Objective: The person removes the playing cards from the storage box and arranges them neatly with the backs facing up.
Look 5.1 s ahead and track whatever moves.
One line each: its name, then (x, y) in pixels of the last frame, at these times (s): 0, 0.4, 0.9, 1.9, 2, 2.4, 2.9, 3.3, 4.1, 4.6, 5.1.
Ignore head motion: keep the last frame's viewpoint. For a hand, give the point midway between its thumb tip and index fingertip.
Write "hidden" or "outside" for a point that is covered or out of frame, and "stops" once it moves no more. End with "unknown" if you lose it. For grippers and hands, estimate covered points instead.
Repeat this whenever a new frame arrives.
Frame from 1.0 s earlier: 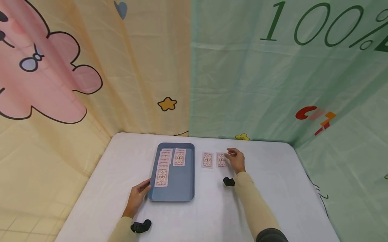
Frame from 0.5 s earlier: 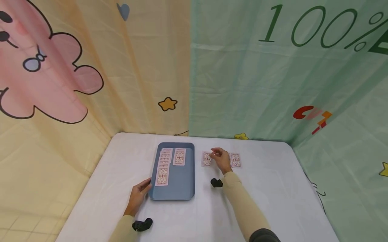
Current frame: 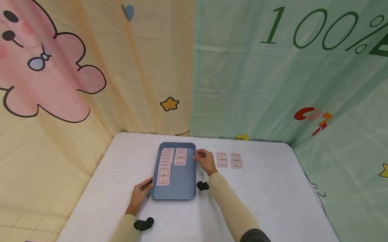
pink-backed playing card: (164, 176) (164, 176) (164, 176) (163, 176) (163, 176) (163, 178) (163, 178) (165, 175) (179, 172) (189, 170) (203, 165)
right hand: (192, 155) (180, 159) (170, 164) (162, 173) (162, 173) (162, 173) (162, 173) (163, 169) (177, 166) (188, 163) (202, 158)

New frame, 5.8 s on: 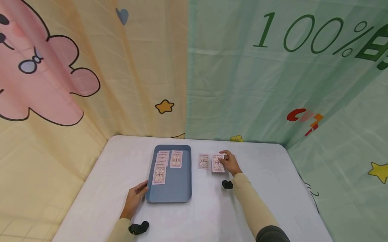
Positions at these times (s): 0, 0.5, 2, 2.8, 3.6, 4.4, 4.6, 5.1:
pink-backed playing card: (218, 163) (232, 160) (244, 163) hidden (244, 163) stops
right hand: (218, 157) (234, 153) (248, 158) (236, 154) (213, 156) (187, 160) (182, 161) (172, 166)

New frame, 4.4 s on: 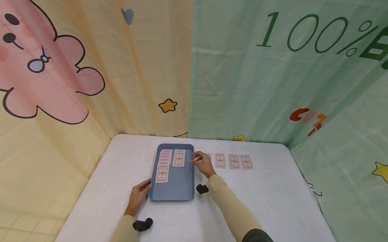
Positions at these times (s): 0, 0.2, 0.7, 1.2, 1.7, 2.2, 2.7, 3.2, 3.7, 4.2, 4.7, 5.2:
pink-backed playing card: (162, 173) (162, 173) (162, 173) (162, 173) (162, 173) (162, 175) (162, 175) (161, 177) (162, 177) (164, 177) (172, 176) (182, 176)
right hand: (190, 159) (185, 160) (174, 164) (168, 168) (163, 170) (162, 170) (161, 171) (161, 173) (161, 173) (163, 170) (170, 169) (181, 168)

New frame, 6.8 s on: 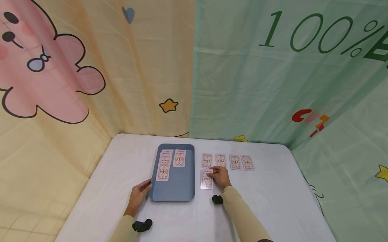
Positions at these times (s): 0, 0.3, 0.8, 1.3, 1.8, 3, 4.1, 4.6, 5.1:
right hand: (207, 173) (207, 173) (207, 173) (202, 170) (192, 165) (165, 168) (162, 170) stops

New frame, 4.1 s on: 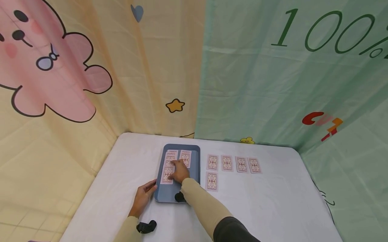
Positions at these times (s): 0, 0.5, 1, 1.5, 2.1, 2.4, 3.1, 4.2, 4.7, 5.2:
pink-backed playing card: (167, 175) (168, 178) (168, 177) (175, 173) (189, 173) (197, 173) (212, 174) (227, 182) stops
right hand: (167, 171) (167, 174) (167, 171) (174, 168) (188, 167) (195, 167) (213, 167) (228, 177) stops

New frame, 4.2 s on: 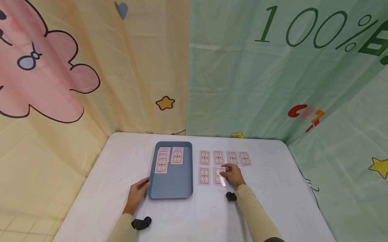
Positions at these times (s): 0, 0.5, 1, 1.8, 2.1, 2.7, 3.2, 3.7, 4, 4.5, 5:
right hand: (220, 171) (220, 172) (220, 171) (200, 163) (190, 161) (176, 158) (168, 158) (162, 161) (161, 161) (160, 163) (159, 165)

